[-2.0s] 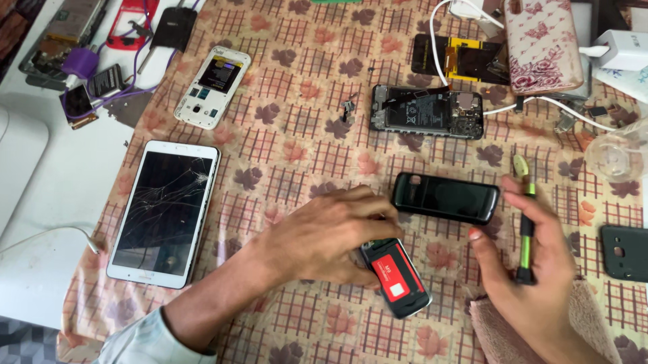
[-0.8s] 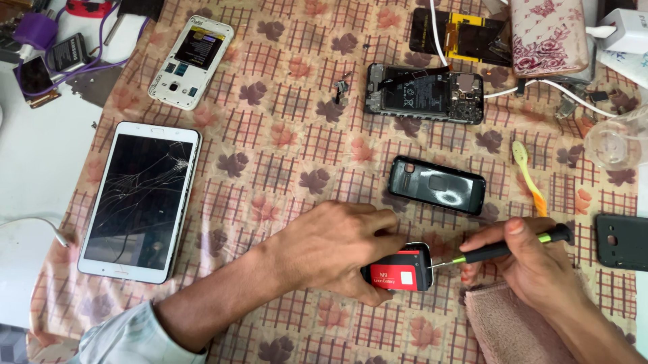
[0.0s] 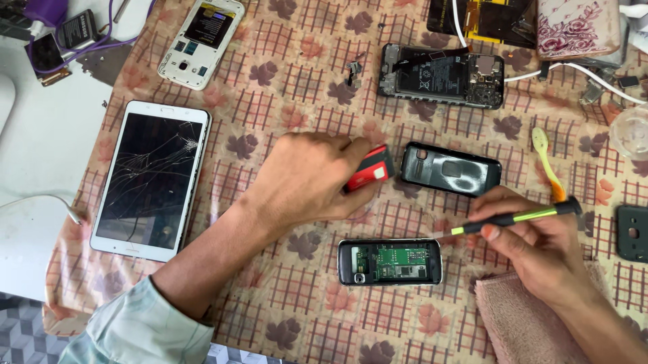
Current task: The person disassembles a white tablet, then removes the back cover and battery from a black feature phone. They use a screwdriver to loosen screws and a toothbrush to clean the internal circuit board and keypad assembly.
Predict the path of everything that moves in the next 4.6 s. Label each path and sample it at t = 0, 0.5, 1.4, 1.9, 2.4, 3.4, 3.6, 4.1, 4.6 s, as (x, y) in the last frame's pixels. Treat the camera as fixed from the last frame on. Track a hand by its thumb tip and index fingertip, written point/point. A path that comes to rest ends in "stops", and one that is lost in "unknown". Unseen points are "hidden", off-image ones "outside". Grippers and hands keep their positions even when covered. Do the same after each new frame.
black feature phone: (390, 262) (400, 266) (398, 265) (407, 264) (408, 263) (410, 263) (405, 265) (403, 269) (409, 271)
red and black battery: (367, 170) (363, 182) stops
black and green screwdriver: (509, 219) (520, 230) (501, 232) (507, 245) (488, 252) (457, 272) (465, 276) (453, 295) (461, 321)
left hand: (369, 184)/(350, 157) (417, 261)/(414, 244) (410, 285)/(393, 231) (400, 287)/(402, 246) (396, 301)/(406, 244) (396, 291)/(409, 243) (393, 292)/(401, 245) (386, 301)/(396, 255) (386, 305)/(391, 252)
right hand: (491, 233)/(481, 220) (500, 235)/(495, 225) (483, 239)/(534, 191) (492, 253)/(537, 211) (484, 256)/(514, 232) (470, 284)/(466, 268) (473, 294)/(469, 275) (492, 335)/(469, 292) (459, 339)/(440, 289)

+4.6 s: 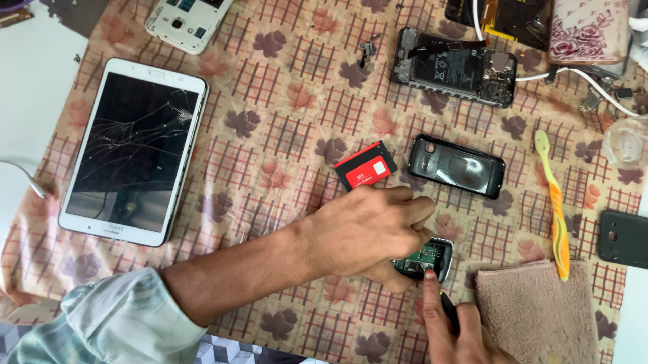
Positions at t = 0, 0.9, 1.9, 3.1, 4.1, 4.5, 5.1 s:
black feature phone: (412, 258) (412, 259) (418, 253) (422, 259) (428, 245) (425, 244) (430, 245)
black and green screwdriver: (448, 305) hidden (466, 297) (490, 246) (484, 237) (491, 249) (492, 266)
small silver metal plate: (416, 267) hidden hidden hidden (441, 240) stops
left hand: (386, 291)/(394, 238) (397, 288)/(402, 244) (413, 279)/(399, 239) (411, 286)/(400, 262) (423, 241)/(430, 236) (424, 239)/(433, 234) (422, 244)/(429, 243)
right hand: (444, 322)/(430, 275) (471, 311)/(443, 267) (462, 319)/(438, 278) (451, 270)/(450, 232) (448, 253)/(442, 232) (450, 252)/(444, 235) (447, 251)/(452, 240)

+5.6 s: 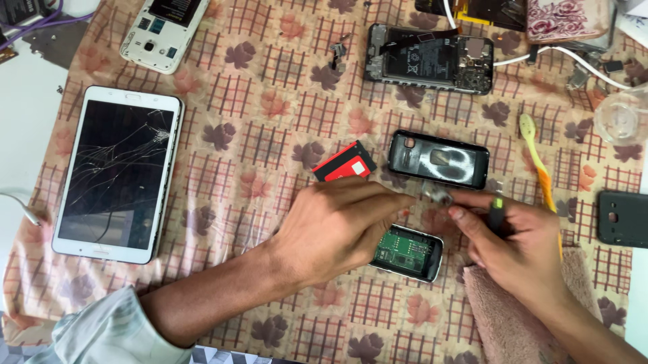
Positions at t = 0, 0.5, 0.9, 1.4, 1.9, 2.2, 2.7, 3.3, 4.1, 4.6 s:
black feature phone: (399, 250) (399, 245) (403, 219) (394, 237) (395, 242) (396, 242) (396, 244) (397, 246) (401, 244) (412, 245)
black and green screwdriver: (496, 214) (488, 211) (459, 246) (478, 231) (469, 245) (492, 261) (489, 263) (487, 258) (474, 272) (477, 275)
left hand: (384, 216)/(402, 205) (393, 275)/(390, 217) (397, 249)/(397, 199) (391, 263)/(386, 213) (392, 276)/(389, 221) (394, 277)/(393, 221) (392, 279)/(390, 222) (392, 280)/(390, 224) (392, 282)/(394, 222) (398, 273)/(399, 231)
right hand: (459, 215)/(456, 200) (505, 209)/(472, 188) (449, 253)/(453, 243) (494, 232)/(494, 213) (467, 253)/(467, 234) (446, 265)/(447, 252) (443, 266)/(438, 258) (443, 263)/(436, 246) (431, 283)/(424, 258) (440, 292)/(433, 267)

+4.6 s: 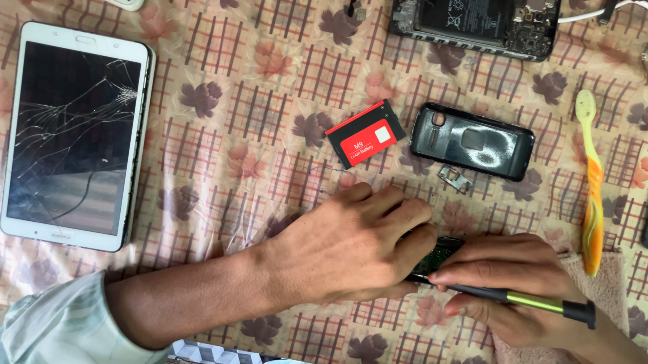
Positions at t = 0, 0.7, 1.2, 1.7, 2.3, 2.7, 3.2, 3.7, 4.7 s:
black feature phone: (429, 257) (424, 261) (423, 262) (422, 261) (420, 257) (420, 260) (423, 259) (422, 261) (468, 209)
black and green screwdriver: (502, 295) (525, 289) (507, 306) (482, 317) (484, 326) (498, 303) (526, 321) (567, 290) (558, 286)
left hand: (408, 284)/(414, 238) (407, 288)/(417, 235) (410, 300)/(417, 234) (413, 300)/(411, 234) (408, 303)/(410, 234) (407, 302)/(412, 235) (403, 293)/(413, 236) (407, 296)/(409, 234) (407, 210)/(441, 195)
right hand: (454, 308)/(449, 279) (465, 287)/(458, 277) (450, 291)/(443, 283) (439, 300)/(442, 291) (453, 302)/(447, 295) (449, 295)/(459, 286) (480, 303)/(476, 299) (546, 258)/(509, 235) (495, 244)/(528, 227)

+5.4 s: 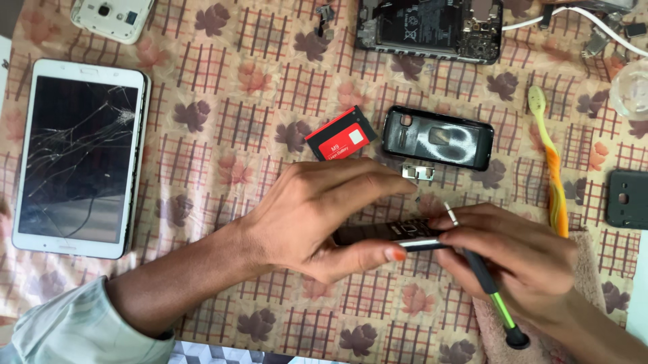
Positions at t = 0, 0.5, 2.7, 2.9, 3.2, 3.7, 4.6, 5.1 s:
black feature phone: (393, 236) (389, 247) (398, 254) (392, 259) (394, 264) (424, 269) (405, 256) (416, 260)
black and green screwdriver: (483, 275) (485, 262) (527, 167) stops
yellow and orange toothbrush: (554, 167) (554, 167) hidden hidden (449, 308) (450, 319) (444, 321) (411, 326)
left hand: (390, 256)/(397, 188) (379, 277)/(389, 218) (373, 277)/(417, 220) (376, 280)/(424, 227) (374, 289)/(426, 227) (384, 266)/(441, 255) (360, 266)/(446, 249) (349, 270)/(438, 234)
right hand: (437, 250)/(446, 234) (432, 244)/(434, 219) unknown

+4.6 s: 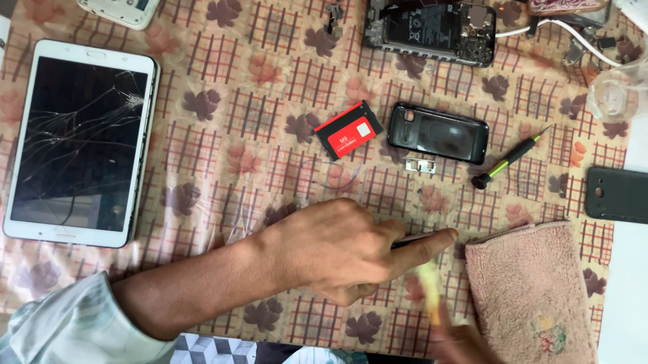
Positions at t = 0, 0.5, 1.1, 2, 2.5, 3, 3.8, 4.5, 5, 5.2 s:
black feature phone: (407, 242) (419, 244) (395, 243) (398, 246) (400, 248) (401, 249) (421, 248) (408, 246) (426, 243) (432, 238)
yellow and orange toothbrush: (434, 311) (403, 318) (440, 299) (398, 311) (403, 316) (403, 299) (487, 286) (437, 307) (454, 298) (431, 324)
left hand: (363, 254)/(447, 233) (353, 257)/(439, 219) (382, 274)/(410, 200) (389, 272)/(430, 212) (389, 297)/(430, 212) (392, 295)/(428, 217) (415, 276)/(456, 254) (396, 252)/(447, 231) (379, 272)/(428, 205) (385, 277)/(436, 211)
right hand: (445, 322)/(447, 286) (443, 325)/(449, 291) (443, 311)/(450, 283) (414, 323)/(411, 295) (408, 326)/(407, 298) (412, 323)/(406, 292) (494, 298)/(482, 282) (462, 329)/(451, 309) (462, 314)/(462, 286) (435, 319)/(433, 289)

